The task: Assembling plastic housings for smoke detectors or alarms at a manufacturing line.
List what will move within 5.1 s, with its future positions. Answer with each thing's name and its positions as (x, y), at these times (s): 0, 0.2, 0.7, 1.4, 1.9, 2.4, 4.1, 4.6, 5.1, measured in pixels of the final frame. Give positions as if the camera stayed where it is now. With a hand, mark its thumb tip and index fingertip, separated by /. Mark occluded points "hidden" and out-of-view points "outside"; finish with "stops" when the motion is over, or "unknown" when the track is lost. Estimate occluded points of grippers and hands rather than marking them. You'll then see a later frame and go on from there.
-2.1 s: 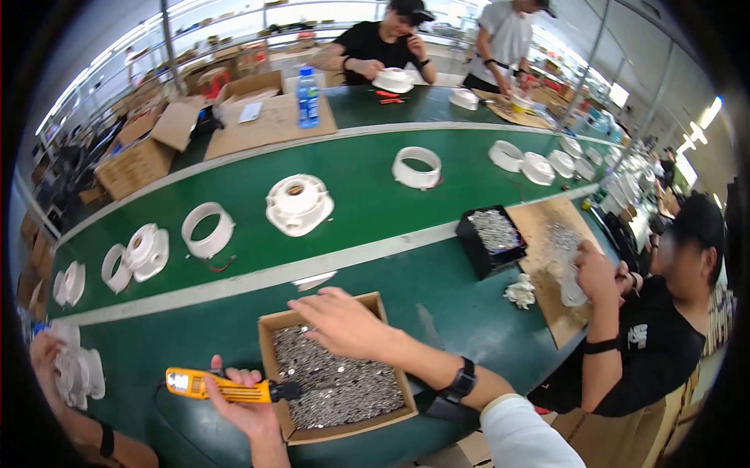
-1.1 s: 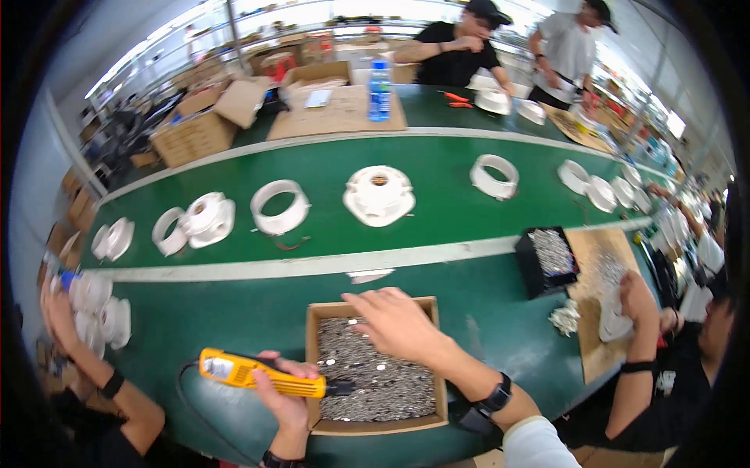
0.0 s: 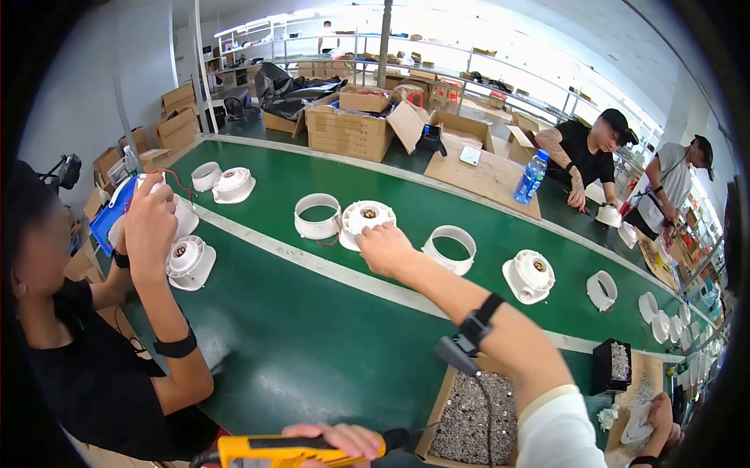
yellow electric screwdriver: (307, 449) (331, 445) outside outside (545, 442) (559, 424) (584, 428) (582, 433) (408, 442)
white plastic ring with wire: (318, 216) (318, 216) (341, 207) (486, 402) (474, 404) (472, 404) (460, 404) (461, 404) (480, 397)
left hand: outside/(316, 422) outside/(278, 444) outside/(288, 462) outside/(496, 450) (553, 466)/(533, 418) (570, 451)/(543, 410) (590, 449)/(568, 412) (586, 462)/(572, 413) (380, 452)/(410, 413)
right hand: (367, 255)/(365, 244) (344, 234)/(338, 213) (343, 239)/(345, 232) (471, 445)/(481, 437) (468, 445)/(478, 439) (476, 441)/(477, 438) (471, 440)/(477, 435) (467, 440)/(481, 430) (488, 435)/(497, 426)

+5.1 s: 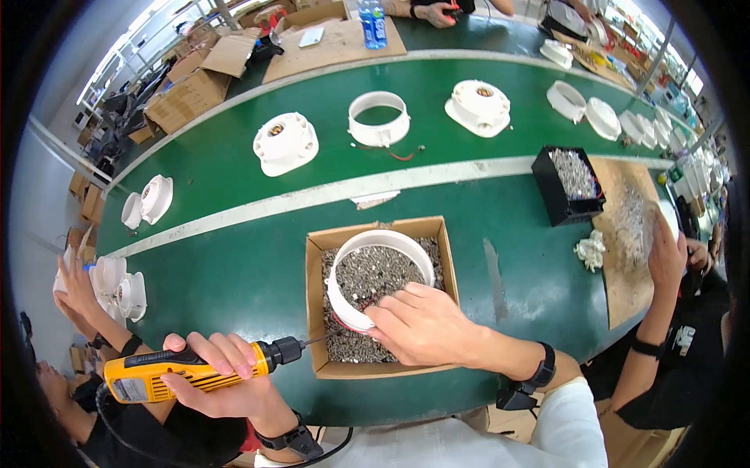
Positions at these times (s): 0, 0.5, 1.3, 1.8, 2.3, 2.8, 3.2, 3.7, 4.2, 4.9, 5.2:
yellow electric screwdriver: (197, 370) (243, 332) (260, 324) (259, 321) (262, 320) (264, 322) (268, 321) (266, 322) (262, 324) (271, 318) (298, 322)
white plastic ring with wire: (381, 278) (343, 170) (255, 148) stops
left hand: (161, 381)/(178, 341) (223, 333)/(243, 310) (245, 318)/(267, 304) (230, 310)/(252, 296) (230, 306)/(262, 312) (233, 309)/(263, 306) (237, 313)/(261, 296) (239, 315)/(261, 299) (237, 314)/(256, 298) (232, 308)/(265, 312) (231, 309)/(261, 310)
right hand: (374, 333)/(382, 318) (306, 187)/(298, 176) (284, 184)/(280, 166) (347, 273)/(341, 262) (346, 273)/(358, 268) (350, 280)/(365, 274) (427, 186)/(363, 212) (427, 187)/(370, 216) (385, 205)/(376, 219) (378, 209)/(365, 228) (371, 212)/(365, 235)

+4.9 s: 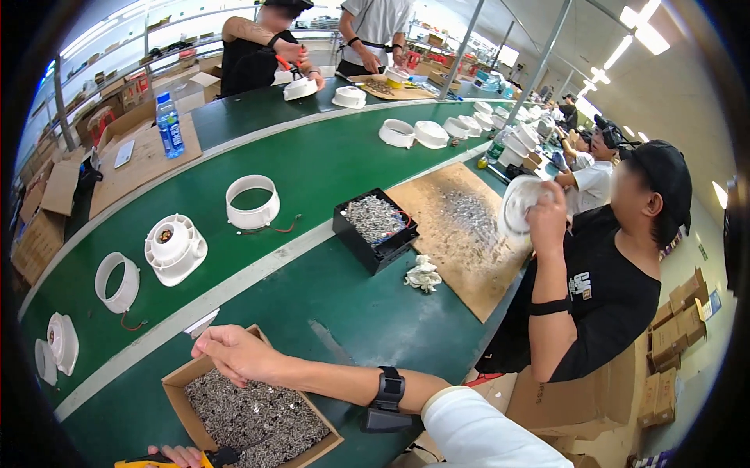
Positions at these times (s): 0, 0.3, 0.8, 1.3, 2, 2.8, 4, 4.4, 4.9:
yellow electric screwdriver: (176, 462) (196, 457) (195, 459) (210, 455) (211, 456) (175, 465) hidden hidden hidden
left hand: (144, 464)/(168, 458) (143, 464)/(164, 458) (143, 464)/(162, 456) (142, 464)/(170, 462) (139, 466)/(168, 465) (153, 466)/(159, 446) unknown

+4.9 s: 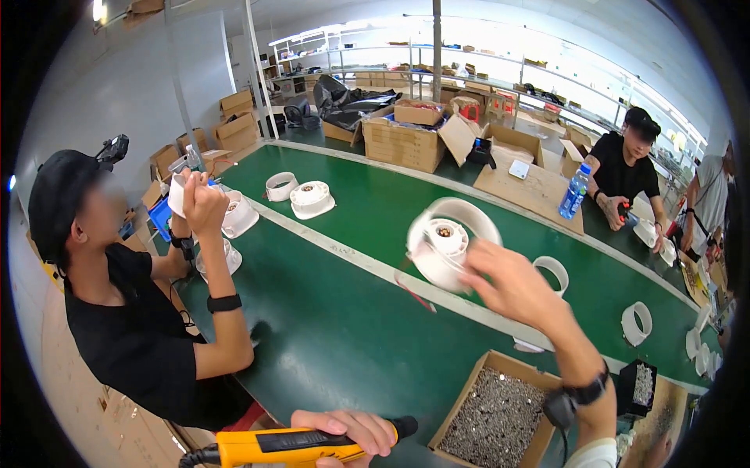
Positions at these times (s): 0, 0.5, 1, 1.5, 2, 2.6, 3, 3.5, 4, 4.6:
yellow electric screwdriver: (311, 445) (435, 443) (517, 418) (556, 403) (552, 407) (562, 405) (565, 419) (565, 417) (493, 426) (423, 406)
white plastic ring with wire: (455, 240) (517, 403) (517, 414) (517, 416) (515, 415) (516, 416) (516, 416) (515, 417) (523, 416) (522, 412)
left hand: outside/(341, 424) outside/(437, 421) (520, 442)/(515, 386) (557, 425)/(551, 380) (556, 436)/(547, 382) (572, 424)/(555, 385) (569, 449)/(555, 397) (567, 456)/(557, 404) (491, 447)/(497, 397) (426, 412)/(436, 383)
right hand: (468, 280)/(473, 274) (510, 441)/(513, 418) (483, 437)/(511, 384) (487, 435)/(513, 392) (486, 433)/(511, 391) (489, 433)/(514, 393) (489, 433)/(512, 392) (488, 433)/(512, 392) (486, 438)/(514, 392) (480, 424)/(493, 399)

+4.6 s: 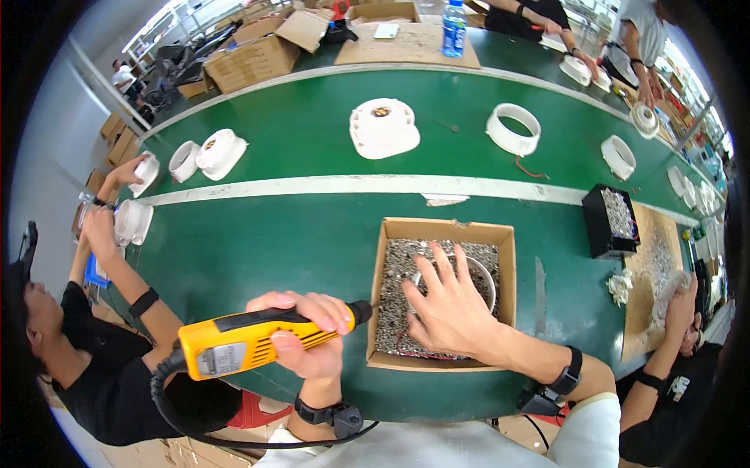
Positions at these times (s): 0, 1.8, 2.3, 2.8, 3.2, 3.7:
yellow electric screwdriver: (270, 335) (271, 342) (270, 342) (231, 375) (213, 351) (217, 335)
white plastic ring with wire: (455, 289) (326, 143) (321, 109) (340, 98) stops
left hand: (267, 343)/(283, 298) (278, 339)/(288, 308) (284, 344)/(295, 308) (251, 387)/(259, 337) (197, 421)/(189, 367) (203, 409)/(192, 360)
right hand: (414, 317)/(415, 282) (327, 146)/(323, 133) (342, 122)/(339, 110) (307, 158)/(314, 150) (238, 179)/(234, 174) (214, 181)/(207, 172)

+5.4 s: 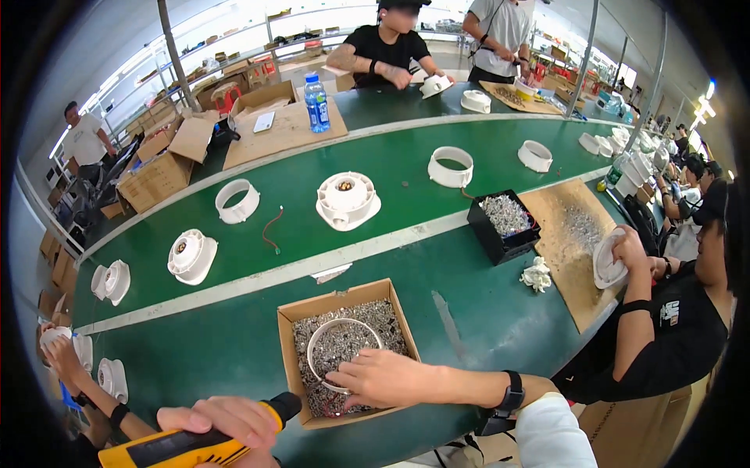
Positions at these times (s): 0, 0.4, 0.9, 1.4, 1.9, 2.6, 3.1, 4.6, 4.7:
yellow electric screwdriver: (199, 446) (242, 392) (276, 382) (294, 389) (300, 391) (308, 407) (239, 466) (216, 401) (215, 402)
white plastic ring with wire: (345, 353) (350, 343) (355, 341) (353, 341) (356, 343) (359, 337) (344, 350) (325, 153) (317, 154)
left hand: outside/(196, 420) (274, 432)/(269, 358) (302, 421)/(292, 356) (336, 430)/(316, 369) (322, 431)/(304, 361) (391, 411)/(361, 362) (351, 451)/(307, 392) (211, 402)/(226, 379) (211, 404)/(227, 381)
right hand: (351, 397)/(350, 379) (365, 392)/(369, 380) (365, 391)/(365, 381) (365, 393)/(363, 383) (368, 390)/(372, 381) (376, 382)/(374, 379) (365, 396)/(364, 381) (324, 148)/(322, 143) (323, 147)/(323, 144)

